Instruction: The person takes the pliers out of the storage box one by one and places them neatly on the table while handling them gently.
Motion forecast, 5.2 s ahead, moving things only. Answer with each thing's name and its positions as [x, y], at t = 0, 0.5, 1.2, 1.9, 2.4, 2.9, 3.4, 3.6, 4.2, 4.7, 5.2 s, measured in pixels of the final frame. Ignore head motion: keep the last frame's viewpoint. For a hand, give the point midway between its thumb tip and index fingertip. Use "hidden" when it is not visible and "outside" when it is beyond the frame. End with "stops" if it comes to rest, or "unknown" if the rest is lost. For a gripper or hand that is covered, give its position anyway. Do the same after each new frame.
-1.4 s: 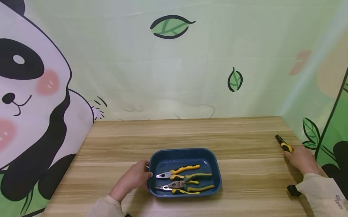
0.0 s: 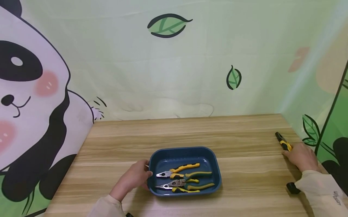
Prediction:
right hand: [276, 149] [275, 149] [275, 149] [276, 148] [275, 139] [280, 129] [282, 120] [284, 116] [284, 107] [278, 107] [270, 108]

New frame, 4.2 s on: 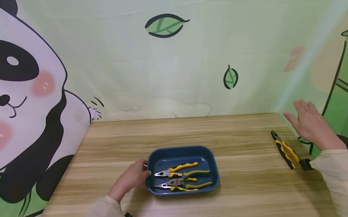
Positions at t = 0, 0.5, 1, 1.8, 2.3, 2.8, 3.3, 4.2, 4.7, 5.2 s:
right hand: [280, 106] [274, 106] [266, 107] [251, 109] [242, 114] unknown

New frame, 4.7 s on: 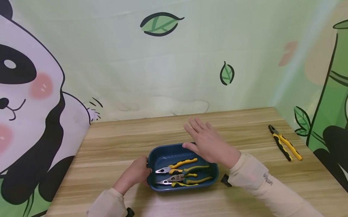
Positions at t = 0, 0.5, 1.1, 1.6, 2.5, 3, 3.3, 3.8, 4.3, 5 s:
right hand: [181, 133] [177, 138] [173, 144] [174, 149] [180, 160] [182, 164] [184, 167] [186, 170] [187, 172] [190, 168]

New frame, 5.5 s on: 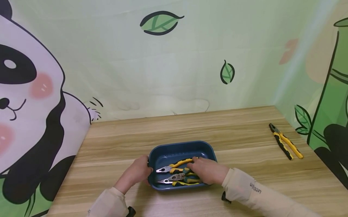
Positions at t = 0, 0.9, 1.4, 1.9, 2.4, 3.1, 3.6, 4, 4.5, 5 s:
green and yellow pliers: [189, 175] [189, 173] [189, 172] [189, 172] [188, 171] [188, 171] [189, 169] [189, 168] [188, 163] [187, 160]
right hand: [191, 169] [190, 167] [188, 167] [183, 168] [185, 169] [185, 168] [185, 168] [187, 167] [184, 163] [184, 160]

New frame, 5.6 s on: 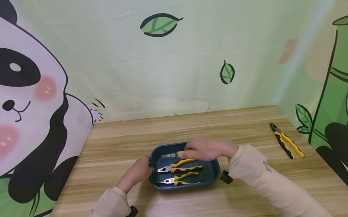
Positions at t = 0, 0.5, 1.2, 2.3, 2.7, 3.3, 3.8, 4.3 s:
green and yellow pliers: [186, 154] [185, 148] [183, 140] [182, 133] [182, 135] [182, 137] [184, 136] [187, 134]
right hand: [182, 154] [183, 150] [178, 143] [178, 135] [177, 137] [177, 137] [178, 135] [181, 134]

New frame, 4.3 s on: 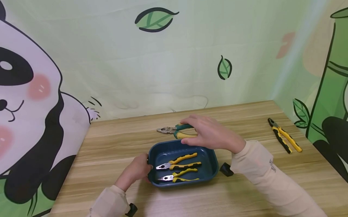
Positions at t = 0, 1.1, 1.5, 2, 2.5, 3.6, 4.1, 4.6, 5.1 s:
green and yellow pliers: [184, 131] [194, 129] [200, 128] [206, 126] [211, 125] [222, 122] [227, 121] [232, 121] [238, 120]
right hand: [178, 131] [188, 129] [193, 127] [199, 126] [204, 125] [214, 123] [218, 121] [223, 120] [229, 119]

